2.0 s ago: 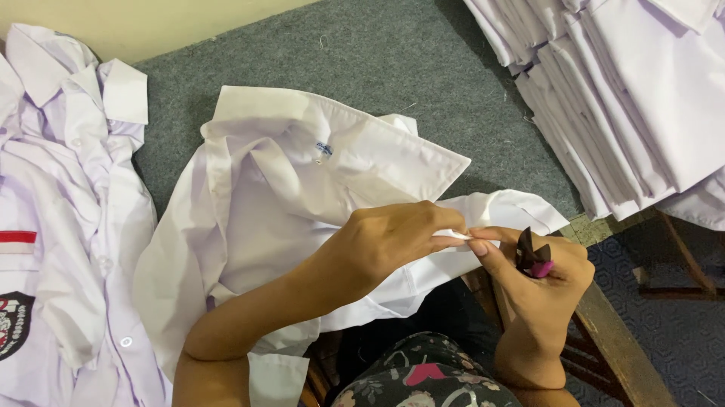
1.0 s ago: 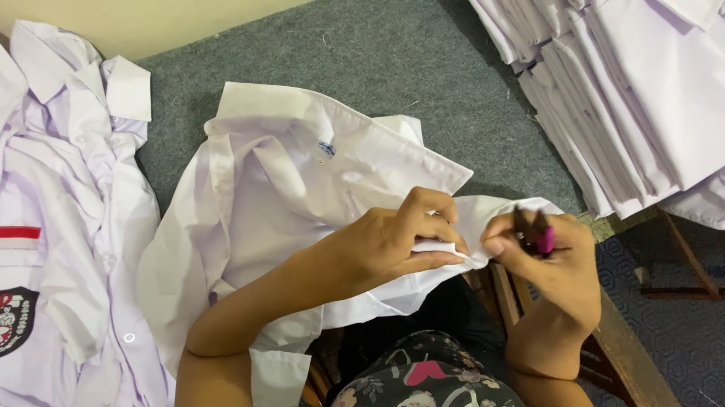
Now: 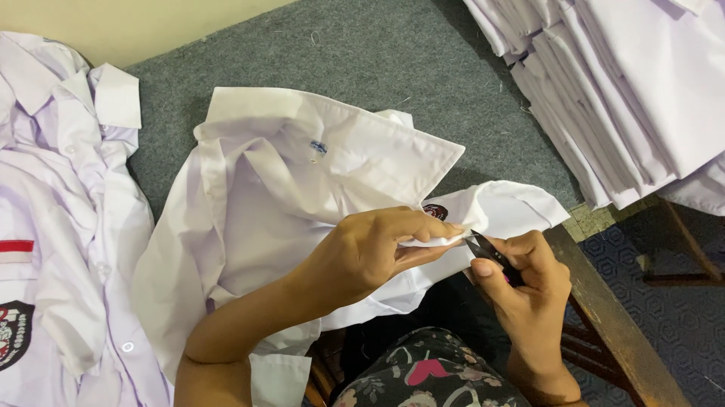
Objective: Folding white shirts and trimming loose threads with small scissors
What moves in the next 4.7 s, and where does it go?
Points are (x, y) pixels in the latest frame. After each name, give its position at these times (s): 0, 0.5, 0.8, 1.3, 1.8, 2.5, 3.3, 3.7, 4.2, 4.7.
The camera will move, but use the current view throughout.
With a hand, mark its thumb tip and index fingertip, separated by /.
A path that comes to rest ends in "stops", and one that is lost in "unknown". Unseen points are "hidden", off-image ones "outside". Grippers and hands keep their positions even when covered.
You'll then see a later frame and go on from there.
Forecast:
black and pink thread snips: (494, 259) (492, 259) (496, 256) (575, 205) (561, 204) (569, 209) (608, 210) (481, 256) (480, 255) (471, 251)
left hand: (444, 256)/(433, 231) (445, 251)/(427, 235) (445, 253)/(431, 234) (428, 285)/(447, 261) (365, 189)/(386, 169) (414, 208)/(400, 184) (416, 182)/(397, 191) (429, 201)/(412, 211) (433, 198)/(399, 211) (443, 213)/(426, 196)
right hand: (476, 259)/(492, 252) (470, 259)/(488, 256) (479, 253)/(495, 258) (541, 219)/(551, 216) (493, 216)/(548, 215) (478, 204)/(557, 206) (620, 205)/(575, 212) (499, 222)/(465, 275) (497, 221)/(468, 275) (492, 231)/(454, 269)

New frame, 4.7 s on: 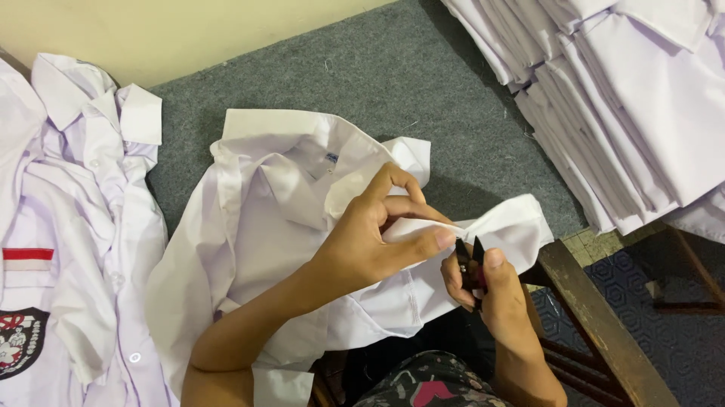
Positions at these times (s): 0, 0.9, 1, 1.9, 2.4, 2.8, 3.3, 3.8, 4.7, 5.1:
black and pink thread snips: (473, 271) (466, 271) (466, 271) (465, 264) (464, 263) (465, 269) (474, 278) (474, 257) (517, 286) (510, 278)
left hand: (446, 234)/(429, 217) (446, 230)/(410, 208) (447, 229)/(411, 209) (445, 232)/(401, 220) (445, 230)/(397, 216) (446, 233)/(398, 219) (449, 238)/(401, 223) (448, 242)/(436, 221) (445, 241)/(409, 227) (450, 247)/(454, 234)
right hand: (494, 253)/(456, 289) (487, 260)/(455, 299) (486, 259)/(454, 298) (481, 270)/(455, 282) (482, 271)/(456, 283) (486, 270)/(450, 287) (494, 258)/(459, 293) (483, 242)/(486, 289) (516, 295)/(491, 282) (469, 242)/(481, 234)

